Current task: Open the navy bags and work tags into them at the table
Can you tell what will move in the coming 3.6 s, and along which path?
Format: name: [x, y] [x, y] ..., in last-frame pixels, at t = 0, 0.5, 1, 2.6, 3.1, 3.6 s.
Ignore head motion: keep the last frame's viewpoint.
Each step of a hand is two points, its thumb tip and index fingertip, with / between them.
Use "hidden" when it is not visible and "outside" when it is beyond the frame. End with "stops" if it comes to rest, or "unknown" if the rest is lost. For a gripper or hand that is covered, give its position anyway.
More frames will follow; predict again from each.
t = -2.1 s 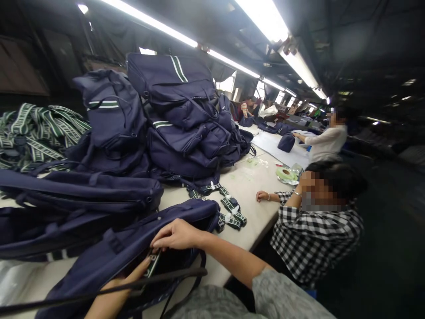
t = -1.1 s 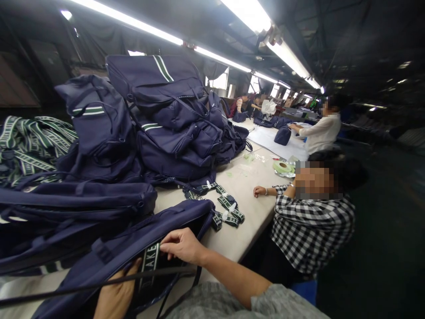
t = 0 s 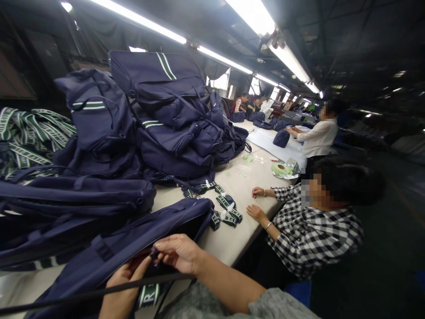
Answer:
navy zip bag with handles: [127, 255] [130, 251] [131, 254] [130, 248] [134, 244] [129, 249]
green lettered strap: [149, 293] [140, 263] stops
left hand: [152, 259]/[150, 253] [139, 268]/[144, 260] [137, 252]/[133, 263] [102, 242]/[103, 249] [110, 242]/[109, 251] [113, 249]/[110, 256]
right hand: [154, 247]/[155, 245] [153, 254]/[158, 253] [145, 252]/[147, 253] [132, 228]/[130, 227] [127, 240]/[121, 237] [129, 262]/[125, 254]

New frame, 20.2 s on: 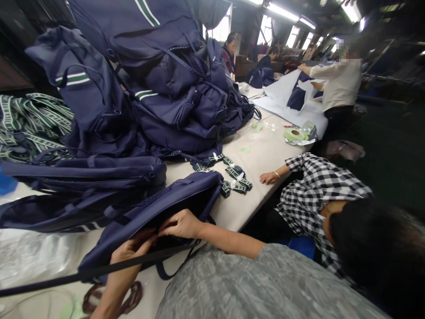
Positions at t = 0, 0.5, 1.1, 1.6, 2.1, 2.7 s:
left hand: [156, 238]/[153, 232] [154, 242]/[152, 236] [157, 234]/[155, 234] [140, 224]/[136, 215] [128, 209]/[119, 207] [127, 203]/[121, 209]
right hand: [157, 236]/[156, 232] [159, 239]/[155, 240] [159, 235]/[157, 234] [169, 200]/[163, 198] unknown

